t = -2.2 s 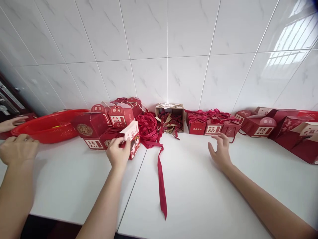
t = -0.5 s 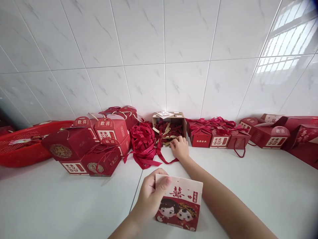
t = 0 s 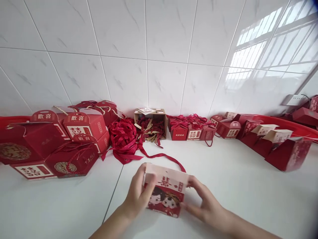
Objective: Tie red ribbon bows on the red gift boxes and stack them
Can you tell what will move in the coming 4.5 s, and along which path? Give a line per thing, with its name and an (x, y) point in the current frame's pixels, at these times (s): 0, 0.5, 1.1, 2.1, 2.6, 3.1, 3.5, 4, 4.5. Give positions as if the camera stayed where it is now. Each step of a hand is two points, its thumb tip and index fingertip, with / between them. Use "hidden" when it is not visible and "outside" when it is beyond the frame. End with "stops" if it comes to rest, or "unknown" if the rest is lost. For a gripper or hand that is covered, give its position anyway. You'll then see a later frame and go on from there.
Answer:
red and cream gift box with cartoon couple: (166, 191) (257, 152) (257, 152) (257, 152) (257, 152) (257, 152) hidden hidden hidden
red satin ribbon: (166, 156) (166, 156) (166, 156) (173, 143) (189, 153) (207, 165) (224, 176) (213, 184) (207, 184)
red gift box with rope handle and gold emblem: (74, 161) (74, 161) (74, 161) (74, 161) (71, 161) (127, 161) (160, 189) (160, 193) (161, 195)
left hand: (155, 175)/(156, 168) (155, 178)/(157, 168) (141, 170)/(147, 165) (151, 171)/(153, 178) (86, 155)/(54, 154) (124, 169)/(118, 150) (152, 184)/(154, 173) (152, 181)/(154, 160) (154, 183)/(158, 180)
right hand: (189, 204)/(180, 179) (248, 186)/(255, 176) (158, 167)/(154, 164) (201, 127)/(201, 117) unknown

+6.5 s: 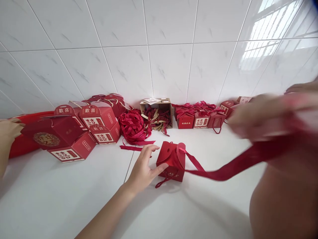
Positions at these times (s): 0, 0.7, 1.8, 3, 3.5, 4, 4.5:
red satin ribbon: (224, 173) (196, 171) (190, 165) (185, 180) (188, 176) (189, 176) (189, 173)
red gift box with rope handle and gold emblem: (171, 162) (173, 167) (177, 172) (178, 203) stops
left hand: (165, 163)/(160, 150) (156, 157)/(154, 150) (167, 163)/(161, 166) (148, 211)/(150, 179) (140, 188)/(140, 181) (141, 190)/(136, 180) unknown
right hand: (224, 122)/(223, 137) (163, 148)/(173, 152) (188, 162)/(193, 171) (202, 200)/(211, 214) (205, 178)/(205, 175) (208, 179)/(208, 169) (214, 171)/(213, 166)

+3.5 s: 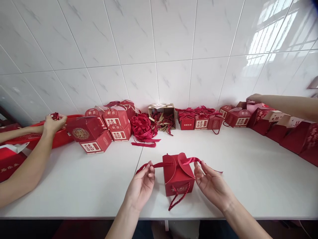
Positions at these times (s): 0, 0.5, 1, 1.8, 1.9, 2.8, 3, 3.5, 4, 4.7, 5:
red satin ribbon: (187, 161) (188, 161) (188, 160) (191, 148) (189, 144) (179, 122) (178, 133) (171, 142) (180, 165) (180, 166) (179, 169)
right hand: (200, 164)/(201, 162) (203, 164)/(203, 158) (208, 159)/(207, 155) (200, 117)/(196, 123) (196, 115)/(193, 120) (180, 124)/(183, 136) (182, 129)/(178, 138) (187, 141)/(174, 141) (224, 159)/(224, 162) (188, 167)/(184, 152) (197, 165)/(198, 160)

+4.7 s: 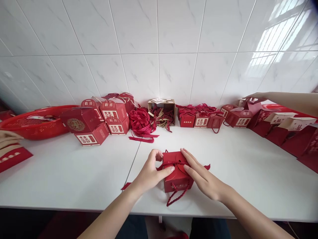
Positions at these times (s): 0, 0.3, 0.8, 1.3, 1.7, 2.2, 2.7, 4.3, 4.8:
red satin ribbon: (177, 163) (176, 166) (177, 168) (176, 163) (177, 165) (174, 166) (174, 162) (188, 96) (188, 96)
red gift box with rope handle and gold emblem: (177, 172) (177, 174) (175, 189) (175, 182) (173, 184) (173, 178) (173, 173) (187, 103) (187, 103)
left hand: (173, 166)/(164, 160) (161, 159)/(157, 169) (170, 168)/(175, 172) (165, 172)/(179, 164) (174, 167)/(179, 173) (166, 164)/(162, 170) (163, 160)/(157, 164) (116, 135)/(101, 127) (117, 136)/(97, 133)
right hand: (185, 165)/(182, 150) (195, 163)/(196, 159) (188, 162)/(189, 170) (176, 170)/(180, 174) (180, 175)/(186, 175) (191, 161)/(194, 166) (196, 164)/(199, 167) (171, 141)/(168, 136) (155, 134)/(155, 132)

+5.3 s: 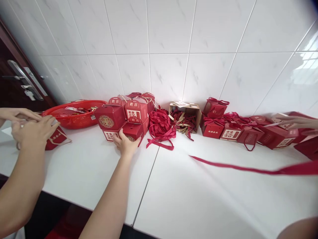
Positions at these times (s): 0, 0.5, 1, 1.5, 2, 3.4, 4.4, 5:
red satin ribbon: (191, 154) (261, 177) (260, 182) (247, 176) (291, 170) (228, 183) (244, 196) (223, 183)
red gift box with gold lettering: (133, 132) (191, 161) (200, 166) (200, 169) (200, 168) (207, 180) (202, 179) (200, 190)
left hand: (140, 136)/(123, 129) (182, 172)/(179, 137) (195, 163)/(200, 153) (200, 154)/(201, 158) (192, 155)/(191, 149) (192, 160)/(186, 160) (200, 166)/(190, 171) (178, 172)/(172, 177)

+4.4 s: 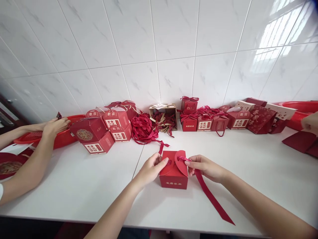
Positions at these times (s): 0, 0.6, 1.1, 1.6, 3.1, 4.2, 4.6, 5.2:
red satin ribbon: (198, 174) (187, 168) (187, 167) (187, 164) (168, 148) (174, 170) (177, 179) (180, 178)
red gift box with gold lettering: (174, 170) (175, 180) (175, 180) (175, 180) (175, 180) (176, 180) (178, 187) (182, 184)
left hand: (168, 158)/(162, 165) (151, 168)/(148, 173) (152, 172)/(154, 164) (138, 153)/(138, 158) (161, 140)/(161, 125) (165, 171)/(161, 174) (159, 191)/(158, 198) (172, 181)/(181, 177)
right hand: (185, 162)/(191, 169) (198, 168)/(204, 172) (199, 164)/(193, 171) (214, 149)/(210, 144) (182, 146)/(170, 149) (189, 167)/(187, 160) (201, 175)/(207, 187) (174, 179)/(181, 188)

